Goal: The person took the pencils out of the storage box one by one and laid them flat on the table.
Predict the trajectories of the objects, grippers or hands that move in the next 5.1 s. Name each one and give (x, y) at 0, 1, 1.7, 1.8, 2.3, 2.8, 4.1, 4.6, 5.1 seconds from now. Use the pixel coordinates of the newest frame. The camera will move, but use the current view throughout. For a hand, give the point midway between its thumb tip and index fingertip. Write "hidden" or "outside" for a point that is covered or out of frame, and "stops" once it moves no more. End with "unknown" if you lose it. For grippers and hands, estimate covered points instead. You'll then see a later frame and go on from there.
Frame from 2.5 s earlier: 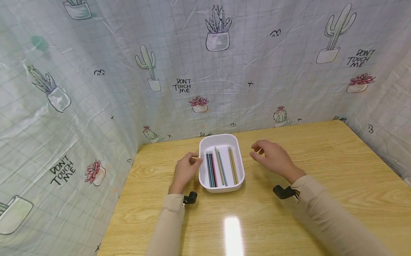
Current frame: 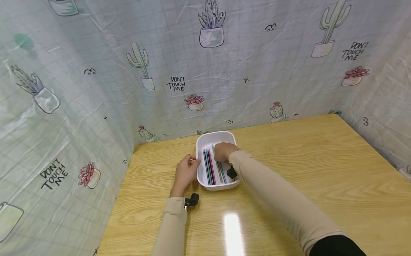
teal pencil: (222, 166) (224, 168) (220, 155) (220, 154) (228, 144) (242, 143) (268, 153) (271, 155) (270, 155)
right hand: (218, 159) (218, 162) (216, 152) (216, 150) (225, 141) (239, 139) (266, 150) (270, 152) (270, 152)

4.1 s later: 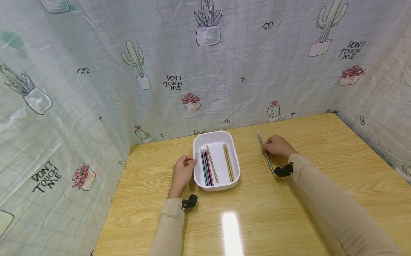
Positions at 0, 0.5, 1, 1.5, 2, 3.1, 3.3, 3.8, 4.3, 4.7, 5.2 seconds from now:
right hand: (263, 149) (267, 151) (267, 152) (261, 145) (235, 138) (208, 152) (208, 153) (210, 159) stops

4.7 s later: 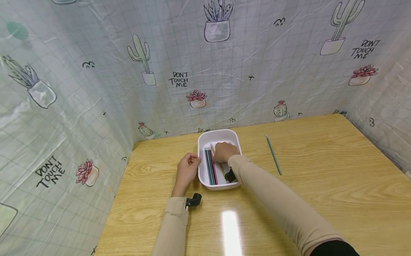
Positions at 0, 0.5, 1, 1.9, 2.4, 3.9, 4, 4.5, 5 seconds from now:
yellow pencil: (218, 161) (219, 160) (219, 155) (228, 148) (238, 143) (263, 152) stops
right hand: (216, 159) (215, 156) (216, 154) (225, 147) (237, 141) (263, 150) stops

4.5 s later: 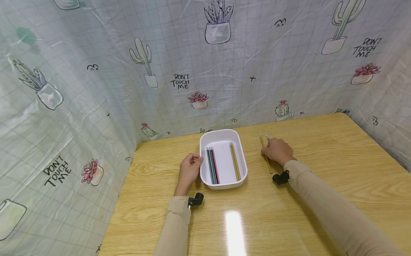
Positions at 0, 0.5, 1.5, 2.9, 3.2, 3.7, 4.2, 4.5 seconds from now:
right hand: (266, 153) (265, 151) (240, 143) (215, 158) (216, 161) stops

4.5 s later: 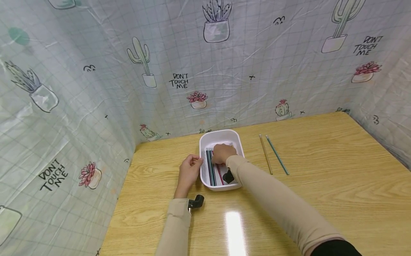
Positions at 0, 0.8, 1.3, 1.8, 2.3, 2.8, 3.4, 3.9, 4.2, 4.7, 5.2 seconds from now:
red pencil: (218, 166) (224, 152) (236, 146) (251, 145) (262, 154) stops
right hand: (215, 161) (222, 147) (235, 141) (249, 140) (260, 148) (262, 152) (256, 148) (242, 143) (233, 144) (221, 148) (214, 159)

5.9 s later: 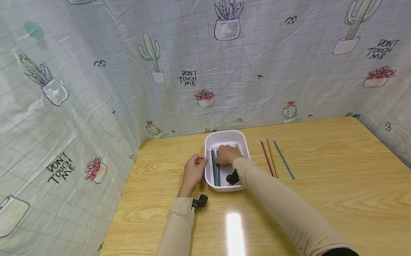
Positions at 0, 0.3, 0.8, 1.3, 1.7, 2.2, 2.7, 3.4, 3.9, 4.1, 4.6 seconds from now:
black pencil: (218, 168) (220, 167) (222, 166) (222, 161) (227, 155) (231, 150) (241, 145) (257, 147) (261, 154) (262, 155) (263, 157)
right hand: (218, 162) (218, 163) (219, 161) (219, 155) (223, 150) (228, 146) (238, 140) (255, 142) (259, 150) (259, 150) (262, 151)

